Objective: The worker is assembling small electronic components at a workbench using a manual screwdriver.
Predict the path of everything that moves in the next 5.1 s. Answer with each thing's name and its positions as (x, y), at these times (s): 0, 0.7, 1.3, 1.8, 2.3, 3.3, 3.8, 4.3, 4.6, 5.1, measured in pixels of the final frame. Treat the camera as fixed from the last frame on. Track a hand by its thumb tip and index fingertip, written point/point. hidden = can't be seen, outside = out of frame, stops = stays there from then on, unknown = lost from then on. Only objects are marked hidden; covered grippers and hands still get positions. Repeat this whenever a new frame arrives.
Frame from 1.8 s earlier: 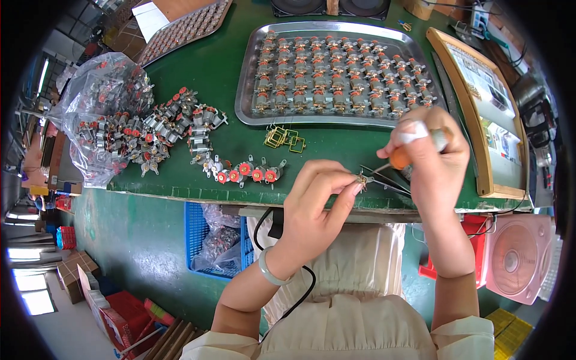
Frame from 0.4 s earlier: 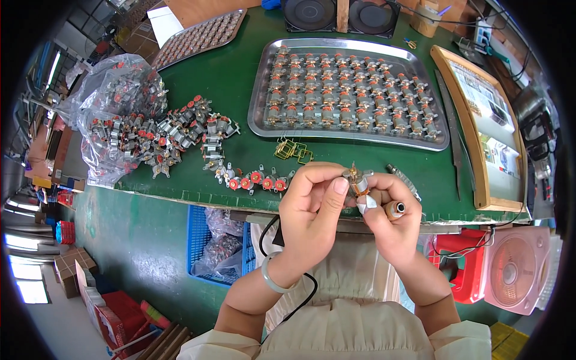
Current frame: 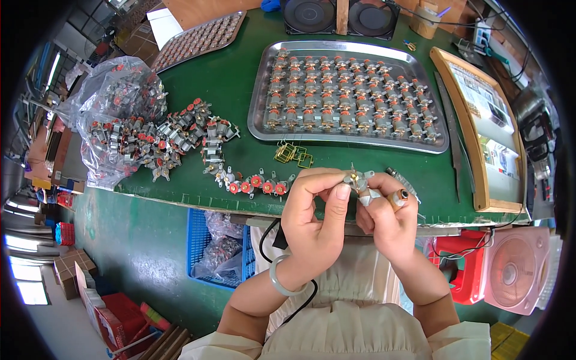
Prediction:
orange-handled screwdriver: (397, 199) (398, 206) (400, 204) (384, 209) (408, 217) (416, 207) (383, 203) (413, 70) (413, 68) (292, 193)
metal component with red cap: (357, 182) (362, 179) (358, 177) (340, 165) (349, 169) (344, 165) (354, 168) hidden hidden hidden
left hand: (344, 188)/(340, 177) (349, 184)/(346, 176) (343, 183)/(340, 176) (321, 168)/(325, 157) (337, 174)/(339, 167) (340, 187)/(334, 165) (352, 189)/(342, 162) (289, 191)/(274, 160) (244, 185)/(243, 175) (273, 200)/(271, 187)
right hand: (366, 197)/(355, 184) (364, 199)/(364, 179) (362, 198)/(370, 185) (393, 206)/(393, 179) (386, 197)/(388, 179) (382, 207)/(373, 201) (380, 191)/(379, 170) (419, 73)/(408, 65) (415, 71)/(407, 63) (289, 204)/(303, 182)

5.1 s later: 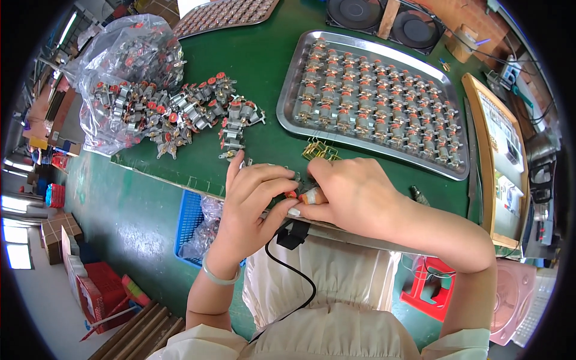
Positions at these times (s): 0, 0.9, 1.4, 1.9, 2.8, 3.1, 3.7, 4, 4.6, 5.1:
orange-handled screwdriver: (312, 196) (342, 179) (358, 177) (374, 169) (371, 202) (363, 218) (377, 160) (346, 179) (399, 177) (404, 184)
metal component with red cap: (307, 183) (305, 172) (313, 174) (328, 170) (304, 213) (323, 200) (277, 177) (289, 179) (346, 183) (355, 181)
left hand: (290, 200)/(292, 186) (293, 183)/(294, 172) (294, 193)/(295, 174) (281, 219)/(289, 208) (313, 227)/(323, 195) (322, 212)/(321, 182) (284, 188)/(270, 155) (277, 180)/(280, 165) (339, 179)/(339, 165) (346, 187)/(340, 164)
right hand: (309, 207)/(325, 186) (324, 185)/(331, 170) (327, 189)/(338, 181) (335, 177)/(350, 179) (327, 225)/(336, 210) (345, 211)/(346, 192) (354, 168)/(359, 141) (348, 178)/(342, 141) (370, 181)/(367, 146) (373, 184)/(381, 155)

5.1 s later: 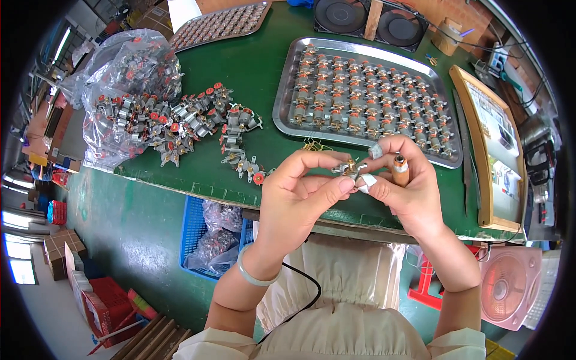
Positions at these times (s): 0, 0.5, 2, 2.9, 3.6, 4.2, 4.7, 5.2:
orange-handled screwdriver: (400, 173) (438, 196) (450, 253) (454, 284) (453, 279) (444, 269) (437, 262) (434, 259)
metal component with red cap: (352, 171) (348, 162) (420, 203) (448, 220) (450, 201) (431, 207) (426, 194) (416, 201)
gray tape-wrapped socket tool: (418, 188) (418, 188) (427, 233) (447, 260) (442, 255) (434, 244) (428, 235) (423, 235)
left hand: (344, 179)/(337, 158) (342, 167)/(337, 139) (410, 217)/(405, 167) (444, 240)/(445, 181) (445, 221)/(444, 168) (423, 222)/(428, 181) (420, 206)/(426, 173) (411, 213)/(415, 175)
right hand: (370, 174)/(375, 148) (426, 197)/(437, 183) (423, 245)/(429, 238) (466, 258)/(435, 263) (456, 259)/(432, 248) unknown

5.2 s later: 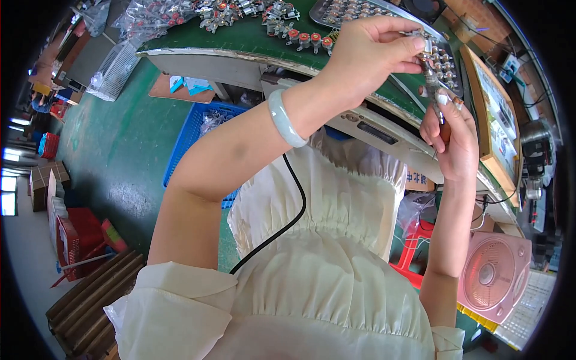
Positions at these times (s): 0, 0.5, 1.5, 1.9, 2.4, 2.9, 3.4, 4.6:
orange-handled screwdriver: (446, 129) (452, 128) (468, 120) (434, 113) (422, 114) (420, 115) (448, 118) (409, 81)
metal component with red cap: (423, 45) (429, 46) (440, 54) (396, 49) (417, 63) (428, 67) (388, 64) (385, 38)
gray tape-wrapped socket tool: (434, 91) (438, 93) (450, 92) (428, 101) (421, 101) (420, 103) (430, 101) (430, 101)
small rectangular brass frame: hidden hidden (442, 56) hidden hidden hidden hidden (385, 39)
left hand: (420, 44)/(420, 33) (423, 42)/(422, 29) (434, 50)/(431, 37) (390, 41)/(389, 35) (415, 60)/(413, 52) (424, 62)/(424, 55) (380, 63)/(385, 50) (378, 35)/(374, 27)
right hand: (443, 95)/(425, 90) (447, 95)/(429, 105) (453, 104)/(441, 100) (432, 115)/(437, 110) (419, 113)/(426, 108) (418, 115)/(423, 105) (442, 115)/(450, 98) (411, 91)/(410, 78)

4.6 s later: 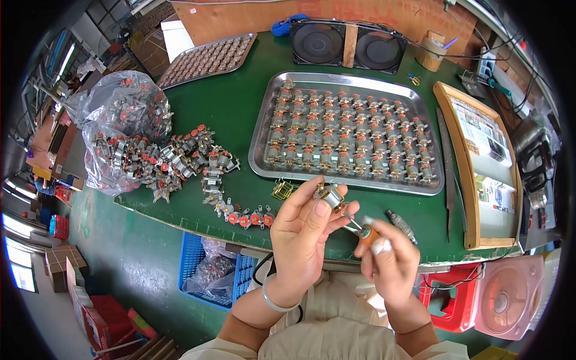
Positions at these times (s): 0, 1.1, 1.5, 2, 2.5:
orange-handled screwdriver: (368, 236) (361, 247) (415, 230) (372, 193) (367, 189)
metal component with red cap: (331, 197) (320, 206) (336, 215) (340, 228) (340, 227)
small rectangular brass frame: (332, 198) (320, 206) (336, 212) (339, 228) (340, 226)
left hand: (320, 204)/(319, 174) (309, 216)/(305, 182) (324, 224)/(330, 197) (332, 237)/(337, 217) (334, 237)/(339, 218)
right hand: (369, 250)/(369, 230) (381, 223)/(356, 244) (404, 235)/(416, 205) (375, 203)/(385, 150) (372, 192)/(368, 153)

